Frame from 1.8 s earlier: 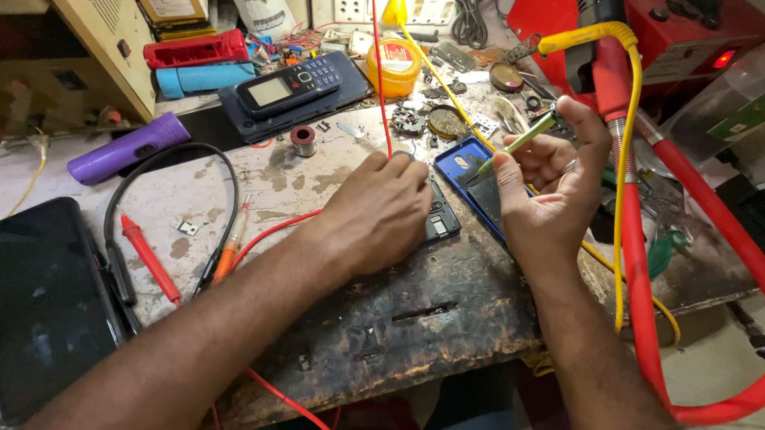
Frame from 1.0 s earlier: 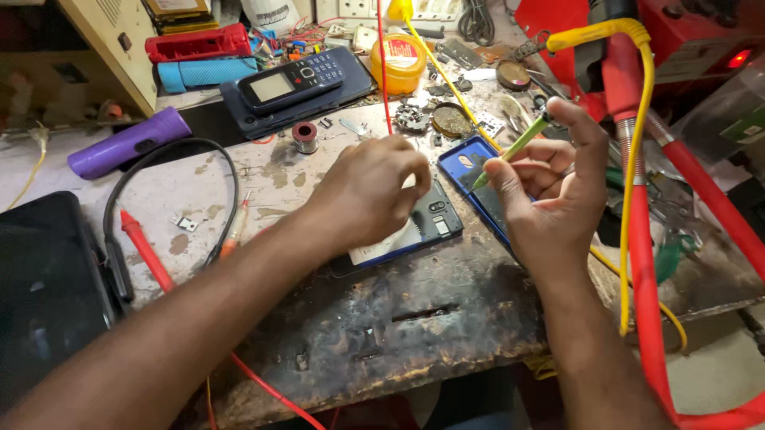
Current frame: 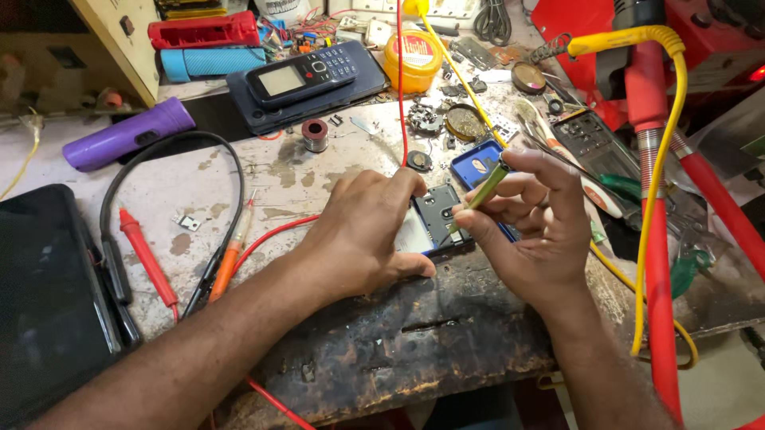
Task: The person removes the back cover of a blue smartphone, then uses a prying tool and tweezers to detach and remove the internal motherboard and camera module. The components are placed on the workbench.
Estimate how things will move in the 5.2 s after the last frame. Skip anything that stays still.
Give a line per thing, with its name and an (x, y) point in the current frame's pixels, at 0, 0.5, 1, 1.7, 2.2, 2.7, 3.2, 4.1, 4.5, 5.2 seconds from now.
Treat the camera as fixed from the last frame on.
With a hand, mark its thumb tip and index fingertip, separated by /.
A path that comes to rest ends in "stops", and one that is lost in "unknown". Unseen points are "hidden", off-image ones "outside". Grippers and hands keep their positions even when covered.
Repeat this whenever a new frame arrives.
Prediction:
blue smartphone body: (412, 229) (410, 232) (411, 239) (417, 233) (417, 235) (463, 232) (456, 236) (424, 226) (419, 228) (418, 229)
green screwdriver: (485, 191) (475, 191) (466, 200) (469, 202) (478, 199) (586, 155) (620, 154) (581, 161) (558, 169) (535, 177)
black plastic motherboard cover: (441, 216) (439, 216) (447, 233) (456, 231) (453, 225) (469, 229) (468, 231) (473, 220) (466, 220) (462, 223)
left hand: (431, 276)/(418, 191) (429, 275)/(423, 211) (429, 277)/(436, 232) (433, 255)/(441, 236) (445, 256)/(443, 242) (456, 226)/(454, 219) (471, 191)/(476, 174) (446, 269)/(440, 178) (446, 273)/(431, 179) (444, 273)/(426, 180)
right hand: (463, 219)/(512, 158) (453, 216)/(501, 159) (460, 222)/(487, 166) (473, 213)/(497, 164) (470, 220)/(504, 165) (563, 164)/(651, 128) (590, 158)/(689, 130) (568, 164)/(648, 123) (533, 174)/(619, 138) (514, 191)/(587, 158)

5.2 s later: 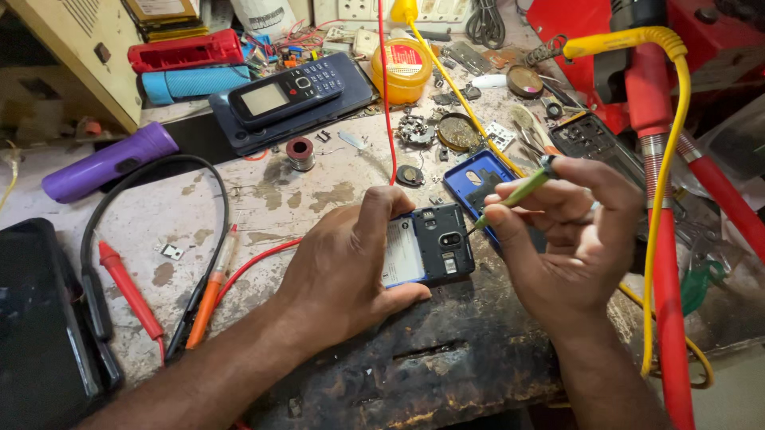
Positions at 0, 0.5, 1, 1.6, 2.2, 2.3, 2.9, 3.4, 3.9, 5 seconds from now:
blue smartphone body: (398, 250) (397, 249) (396, 247) (393, 267) (383, 266) (381, 265) (375, 273) (378, 274) (376, 268) (371, 294)
green screwdriver: (518, 192) (509, 192) (530, 180) (464, 229) (523, 211) stops
metal tweezers: (569, 186) (569, 186) (569, 186) (569, 186) (541, 155) (545, 157) (536, 153) (531, 141) (572, 161) (583, 253)
black plastic motherboard cover: (443, 242) (441, 242) (441, 231) (420, 211) (408, 213) (407, 211) (402, 218) (403, 219) (401, 206) (416, 228)
left hand: (425, 297)/(401, 200) (425, 298)/(400, 203) (427, 292)/(390, 194) (402, 247)/(400, 208) (386, 240)/(400, 207) (387, 242)/(398, 206) (395, 250)/(397, 209) (396, 256)/(396, 210) (388, 237)/(391, 203) (413, 292)/(420, 225)
right hand: (496, 208)/(570, 173) (506, 194)/(587, 182) (526, 192)/(547, 137) (444, 226)/(440, 190) (560, 166)/(561, 157) (569, 168)/(567, 153) (560, 161)/(564, 145) (549, 131)/(552, 128) (578, 160)/(576, 140) (499, 237)/(568, 225)

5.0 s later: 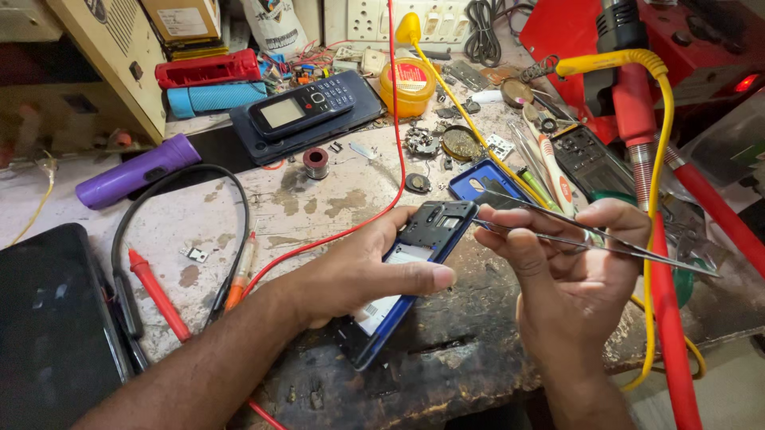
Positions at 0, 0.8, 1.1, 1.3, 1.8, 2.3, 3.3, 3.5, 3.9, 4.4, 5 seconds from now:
blue smartphone body: (397, 287) (389, 282) (390, 277) (389, 273) (397, 284) (407, 304) (412, 264) (415, 260) (410, 259) (403, 262) (404, 261)
metal tweezers: (592, 239) (620, 203) (595, 206) (580, 251) (630, 242) (502, 324) (497, 286) (495, 297) (487, 301) (477, 310) (470, 321)
black plastic motherboard cover: (439, 225) (447, 240) (448, 239) (445, 234) (440, 234) (442, 253) (500, 209) stops
phone motherboard: hidden hidden hidden hidden hidden (437, 278) (423, 205) (426, 204) (422, 203) (420, 205) (422, 209)
left hand: (443, 277)/(440, 224) (430, 286)/(446, 238) (424, 284)/(446, 243) (423, 282)/(444, 251) (437, 296)/(430, 225) (441, 344)/(410, 183) (427, 241)/(398, 182) (401, 223)/(412, 187) (394, 218)/(415, 212) (387, 206)/(397, 211) (387, 213)/(410, 204)
right hand: (517, 229)/(577, 217) (524, 227)/(553, 197) (527, 237)/(547, 216) (516, 238)/(565, 223) (568, 215)/(570, 189) (478, 272)/(478, 261) (450, 268)/(467, 251) (439, 270)/(465, 260) (431, 276)/(460, 268) (420, 287)/(451, 278) (416, 293)/(449, 290)

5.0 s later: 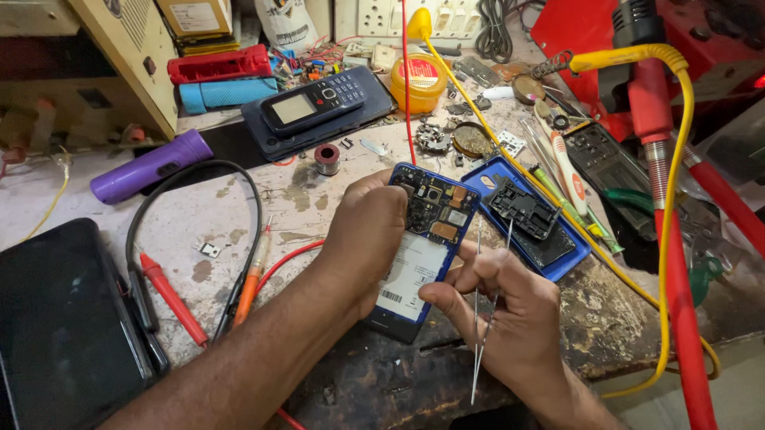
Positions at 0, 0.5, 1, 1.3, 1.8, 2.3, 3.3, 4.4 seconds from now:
blue smartphone body: (417, 257) (434, 245) (429, 246) (422, 247) (423, 251) (424, 252) (423, 251) (432, 257)
metal tweezers: (485, 318) (511, 289) (511, 288) (575, 261) (577, 237) (561, 230) (546, 228) (594, 201)
phone motherboard: (436, 204) (443, 190) (437, 190) (431, 188) (433, 194) (436, 194) (435, 195) (448, 202)
left hand: (400, 208)/(424, 199) (427, 221)/(446, 182) (447, 221)/(442, 182) (449, 223)/(433, 176) (448, 226)/(428, 177) (448, 228)/(428, 178) (449, 230)/(431, 174) (467, 253)/(445, 181)
right hand: (429, 289)/(463, 286) (462, 258)/(483, 253) (462, 254)/(480, 246) (566, 225)/(514, 216) (518, 226)/(506, 214) (498, 223)/(503, 222) (502, 230)/(500, 229) (542, 192)/(540, 193)

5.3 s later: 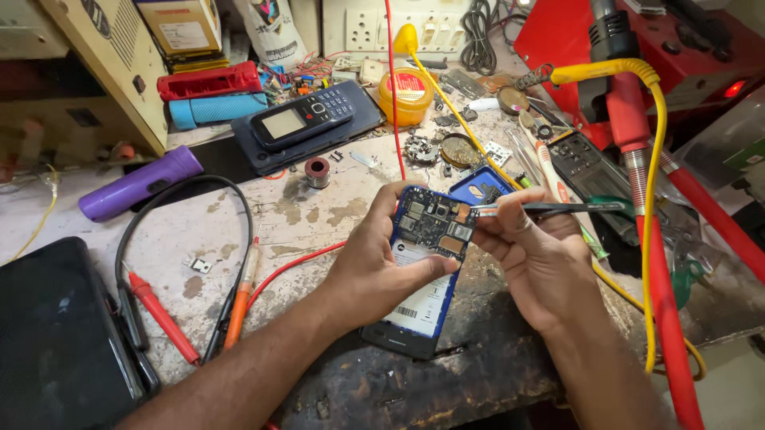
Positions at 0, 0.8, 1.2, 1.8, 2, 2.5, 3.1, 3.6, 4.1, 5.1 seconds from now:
blue smartphone body: (418, 274) (415, 294) (413, 292) (408, 275) (371, 251) (293, 243) (356, 233) (315, 241) stops
metal tweezers: (546, 209) (555, 210) (501, 188) (520, 197) (537, 182) (540, 186) (508, 209) (507, 222) (554, 209) (548, 283)
phone motherboard: (435, 222) (434, 226) (431, 226) (457, 208) (476, 201) (477, 212) (450, 230) (450, 222) (435, 279) (420, 282)
left hand: (457, 267)/(427, 184) (445, 249)/(442, 188) (442, 255)/(434, 182) (443, 255)/(416, 171) (402, 217)/(363, 167) (318, 206)/(310, 155) (375, 222)/(352, 198) (436, 241)/(421, 191) (424, 268)/(430, 255) (416, 292)/(399, 250)
right hand: (513, 204)/(509, 205) (513, 218)/(493, 202) (461, 226)/(464, 201) (493, 205)/(480, 231) (518, 207)/(505, 229) (519, 220)/(498, 239) (491, 240)/(478, 245) (489, 242)/(477, 229) (539, 218)/(499, 233) (481, 280)/(480, 259)

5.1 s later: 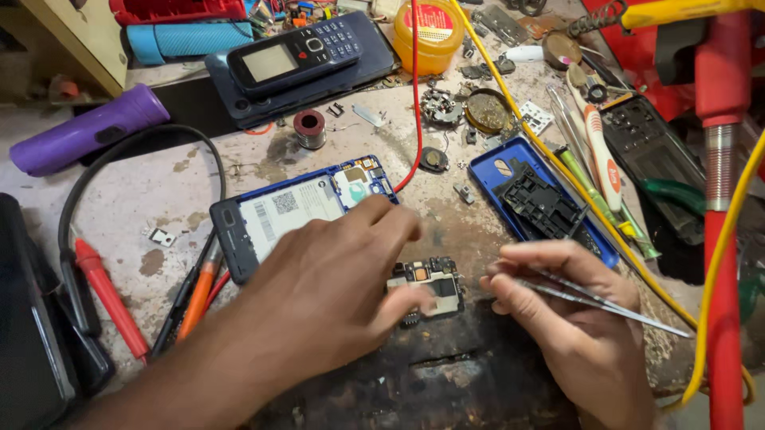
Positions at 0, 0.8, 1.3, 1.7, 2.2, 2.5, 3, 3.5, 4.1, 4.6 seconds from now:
metal tweezers: (592, 301) (533, 316) (540, 317) (545, 321) (543, 318) (546, 315) (571, 347) (568, 356) (504, 353) (503, 369)
phone motherboard: (428, 287) (432, 261) (435, 259) (436, 259) (437, 260) (441, 259) (467, 277) (473, 270) (452, 259) (456, 264)
left hand: (421, 299)/(405, 243) (425, 308)/(409, 218) (428, 305)/(413, 195) (428, 307)/(416, 197) (429, 307)/(417, 194) (428, 306)/(423, 195) (443, 292)/(449, 271) (459, 274)/(465, 224) (451, 268)/(462, 240) (449, 271)/(462, 246)
right hand: (503, 286)/(505, 258) (469, 297)/(488, 266) (476, 297)/(492, 268) (480, 294)/(491, 264) (483, 293)/(491, 266) (482, 291)/(495, 265) (511, 298)/(534, 287) (519, 300)/(540, 293) (485, 304)/(481, 287) (478, 325)/(464, 301)

